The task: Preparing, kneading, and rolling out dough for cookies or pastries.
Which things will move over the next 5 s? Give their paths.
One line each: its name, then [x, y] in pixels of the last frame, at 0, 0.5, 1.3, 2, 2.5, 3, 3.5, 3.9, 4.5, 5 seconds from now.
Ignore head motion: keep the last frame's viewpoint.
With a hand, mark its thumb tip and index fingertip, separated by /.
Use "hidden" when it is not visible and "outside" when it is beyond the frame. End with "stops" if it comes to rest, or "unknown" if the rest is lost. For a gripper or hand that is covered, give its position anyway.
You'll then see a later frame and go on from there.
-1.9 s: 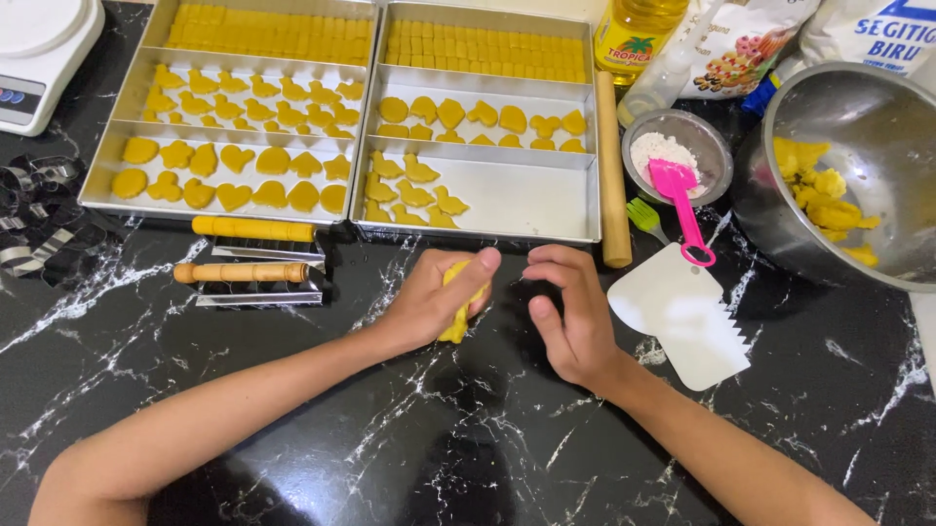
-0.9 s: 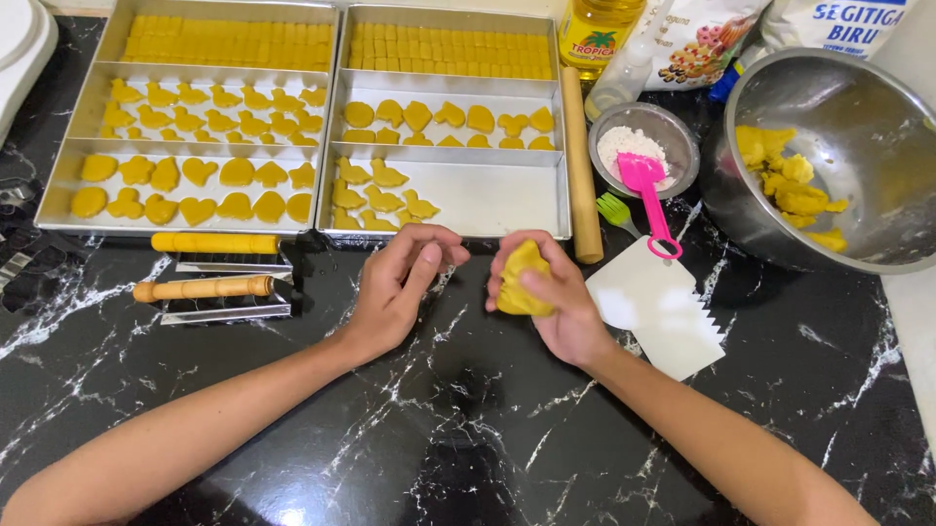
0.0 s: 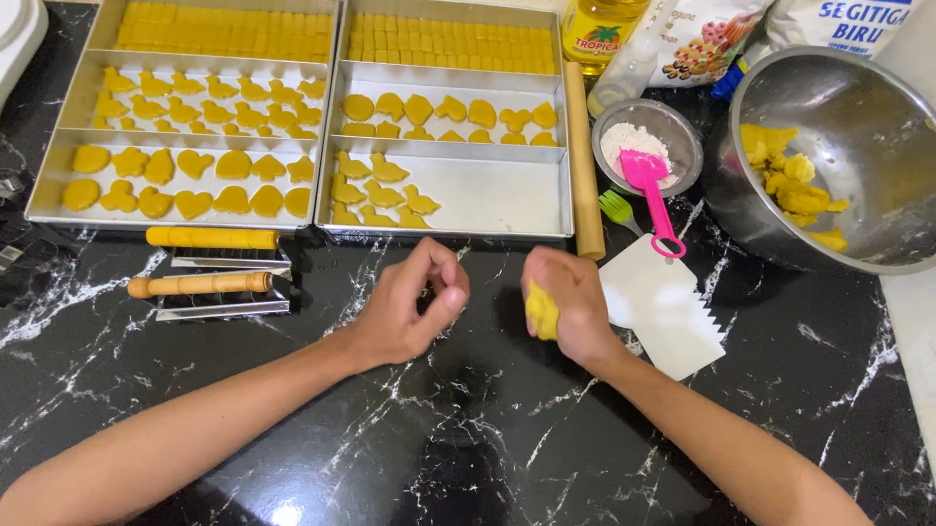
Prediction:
yellow dough piece: [541, 308] [470, 273] [428, 301] [460, 258] [526, 273] [548, 309] [530, 281] [470, 294] [446, 271] [449, 302]
left hand: [464, 292]/[450, 280] [483, 305]/[468, 227] [460, 251]/[458, 299] [415, 237]/[461, 214] [460, 272]/[472, 231] [473, 297]/[480, 268] [494, 322]/[493, 262] [492, 323]/[487, 241] [452, 265]/[465, 256] [487, 308]/[472, 310]
right hand: [538, 262]/[533, 298] [570, 262]/[474, 248] [514, 276]/[509, 248] [467, 325]/[489, 237] [543, 254]/[516, 231] [528, 254]/[532, 299] [578, 226]/[524, 252] [546, 255]/[488, 249] [528, 269]/[526, 250] [527, 268]/[526, 250]

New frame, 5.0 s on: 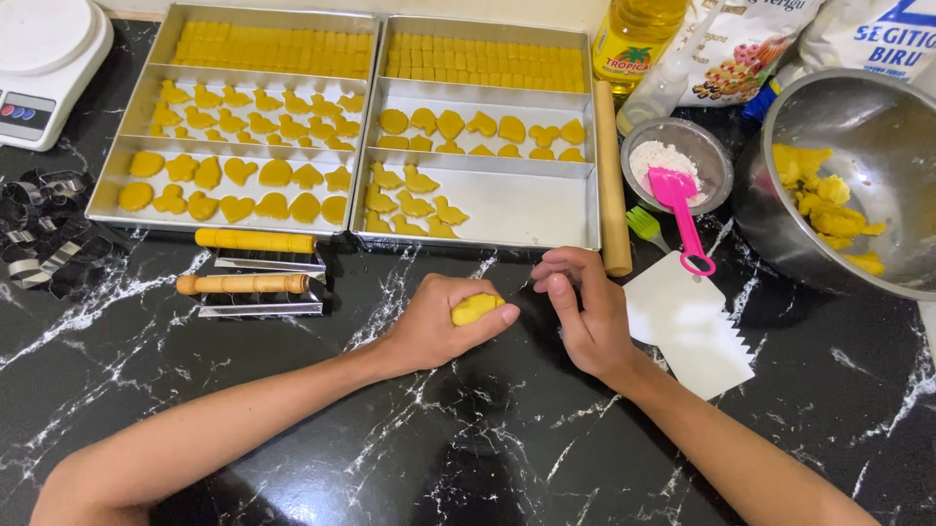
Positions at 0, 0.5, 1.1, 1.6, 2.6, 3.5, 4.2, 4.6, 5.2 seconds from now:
yellow dough piece: [475, 308] [479, 298] [471, 327] [502, 335] [552, 290] [464, 289] [489, 314] [475, 320] [499, 326]
left hand: [512, 315]/[497, 316] [504, 306]/[503, 292] [465, 269]/[472, 245] [463, 263]/[477, 250] [495, 297]/[494, 249] [488, 285]/[499, 294] [519, 341]/[505, 303] [445, 244]/[467, 240] [447, 243]/[469, 246]
right hand: [553, 277]/[551, 259] [548, 282]/[547, 263] [475, 363]/[459, 306] [476, 351]/[486, 313] [587, 240]/[545, 268] [562, 264]/[541, 265] [563, 262]/[545, 258] [474, 350]/[473, 288] [478, 335]/[489, 309]

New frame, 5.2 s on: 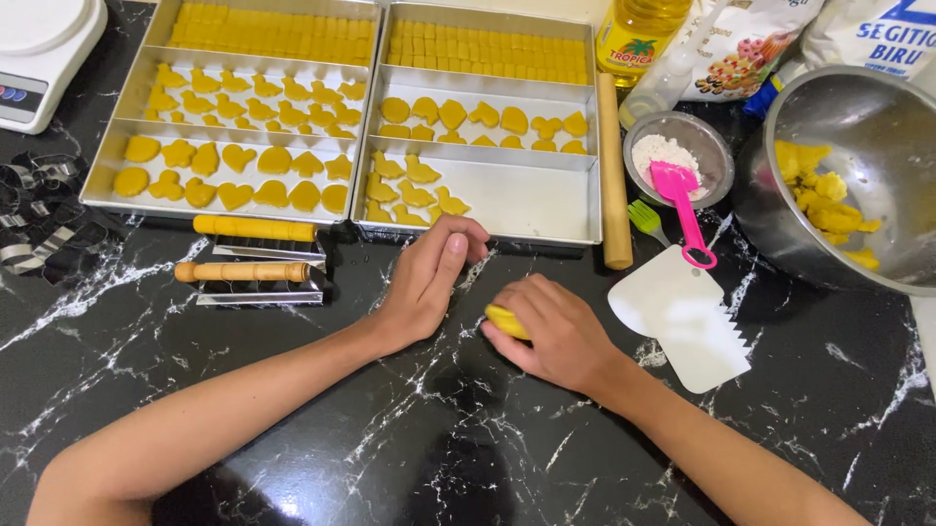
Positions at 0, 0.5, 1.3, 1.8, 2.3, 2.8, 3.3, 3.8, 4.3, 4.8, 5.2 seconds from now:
yellow dough piece: [507, 320] [550, 308] [507, 301] [494, 320] [512, 336] [529, 332] [527, 344] [499, 302] [523, 328] [513, 328] [536, 331]
left hand: [459, 235]/[480, 239] [473, 245]/[490, 254] [523, 342]/[533, 258] [525, 333]/[504, 313] [545, 391]/[538, 330] [613, 270]/[616, 232] [605, 277]/[606, 226] [610, 282]/[625, 237] [589, 269]/[619, 244] [623, 281]/[645, 209] [588, 282]/[600, 233]
right hand: [487, 329]/[499, 303] [532, 275]/[544, 296] [580, 262]/[518, 277] [559, 273]/[545, 276] [582, 254]/[557, 258] [618, 314]/[635, 321] [622, 330]/[640, 330] [633, 343]/[647, 340] [621, 351]/[626, 343] [642, 363]/[645, 359] [629, 357]/[628, 346]

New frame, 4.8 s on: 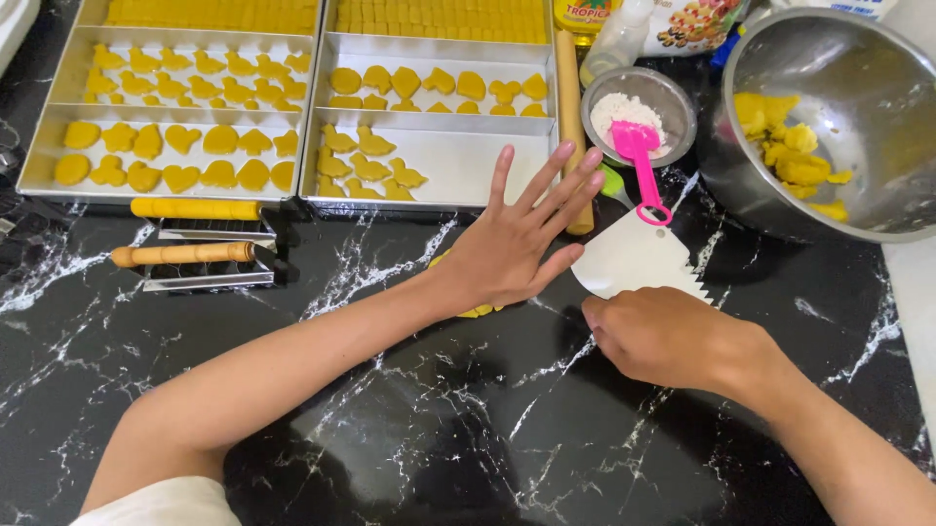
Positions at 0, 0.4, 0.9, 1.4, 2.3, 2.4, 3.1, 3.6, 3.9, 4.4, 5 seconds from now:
yellow dough piece: [474, 302] [496, 305] [506, 292] [515, 280] [507, 282] [506, 285] [433, 285] stops
wooden rolling pin: [572, 131] [572, 131] [572, 131] [572, 131] [575, 172] [578, 185] [490, 252] [460, 278] [459, 266] [470, 291] [465, 278]
left hand: [581, 249]/[599, 174] [545, 252]/[555, 201] [562, 289]/[584, 212] [541, 279]/[579, 218] [515, 302]/[519, 261] [510, 304]/[519, 265] [448, 331]/[470, 274] [415, 249]/[416, 180] [430, 226]/[423, 162] [438, 276]/[441, 206] [438, 244]/[432, 167]
right hand: [604, 331]/[609, 327] [590, 325]/[590, 315] [602, 324]/[598, 316] [599, 305]/[604, 301] [575, 242]/[571, 211] [588, 264]/[569, 240] [579, 306]/[565, 261] [519, 257]/[512, 214] [511, 225]/[487, 165] [514, 276]/[494, 216] [501, 241]/[507, 168]

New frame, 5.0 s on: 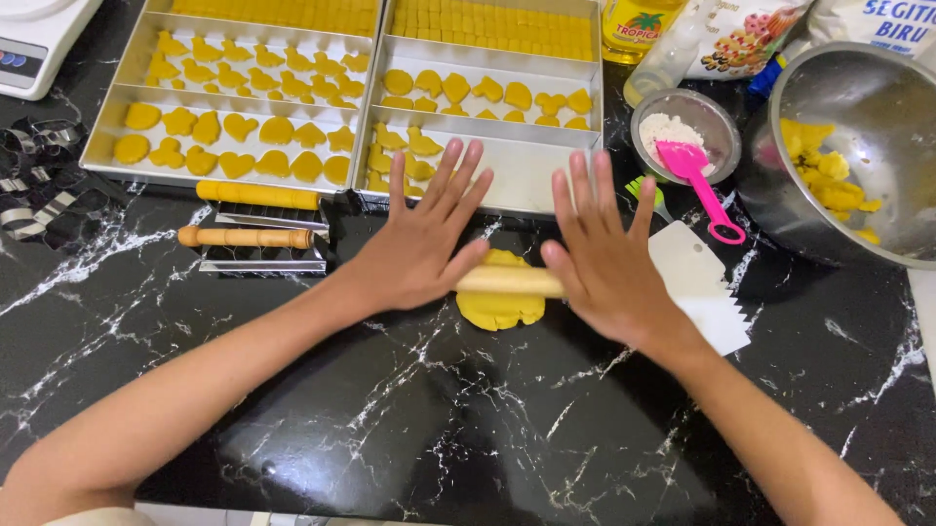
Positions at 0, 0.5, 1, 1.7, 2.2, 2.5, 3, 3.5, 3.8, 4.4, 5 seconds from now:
wooden rolling pin: [510, 281] [512, 241] [508, 284] [503, 307] [504, 243] [505, 289] [495, 350] [509, 246] [507, 230] [500, 292] [501, 322]
left hand: [485, 244]/[484, 167] [493, 177]/[476, 99] [466, 254]/[466, 180] [461, 288]/[460, 207] [469, 196]/[466, 114] [459, 280]/[472, 213] [450, 382]/[455, 302] [470, 191]/[473, 118] [473, 170]/[469, 96] [451, 294]/[465, 233] [452, 336]/[457, 263]
right hand: [549, 245]/[561, 173] [560, 186]/[580, 118] [551, 261]/[547, 196] [549, 299]/[552, 227] [549, 204]/[566, 133] [556, 281]/[544, 219] [552, 389]/[532, 324] [556, 208]/[571, 141] [555, 181]/[579, 111] [547, 297]/[545, 239] [549, 355]/[550, 282]

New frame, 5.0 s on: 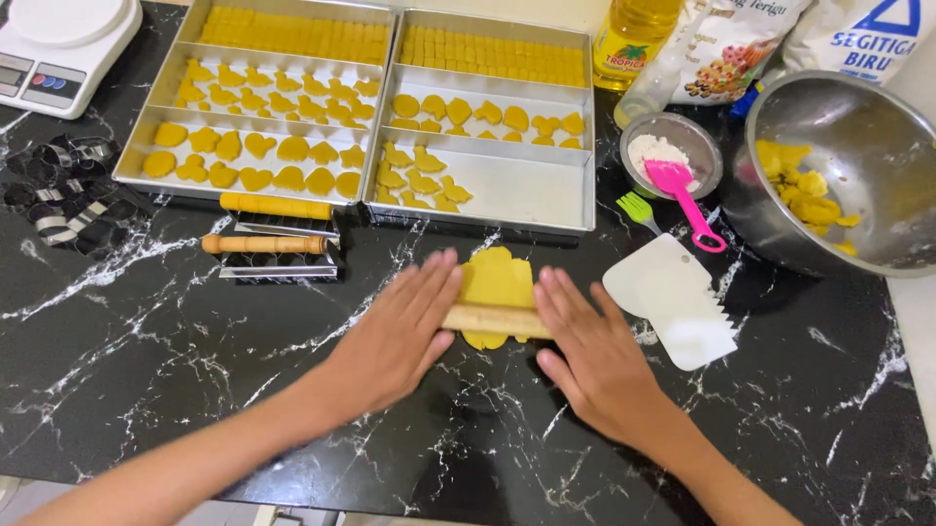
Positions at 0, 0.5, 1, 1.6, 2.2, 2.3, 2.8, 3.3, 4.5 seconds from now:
wooden rolling pin: [496, 320] [502, 243] [497, 297] [502, 291] [505, 264] [501, 274] [485, 319] [502, 266] [610, 181]
left hand: [450, 338]/[454, 268] [467, 208]/[464, 136] [452, 301]/[453, 247] [462, 288]/[456, 221] [462, 242]/[470, 177] [456, 260]/[463, 199] [435, 345]/[444, 284] [445, 249]/[459, 193] [465, 287]/[486, 257]
right hand: [541, 354]/[541, 285] [538, 210]/[549, 142] [543, 312]/[537, 257] [544, 310]/[544, 240] [554, 260]/[530, 215] [548, 280]/[527, 232] [555, 374]/[525, 321] [533, 282]/[533, 212] [620, 213]/[602, 226]

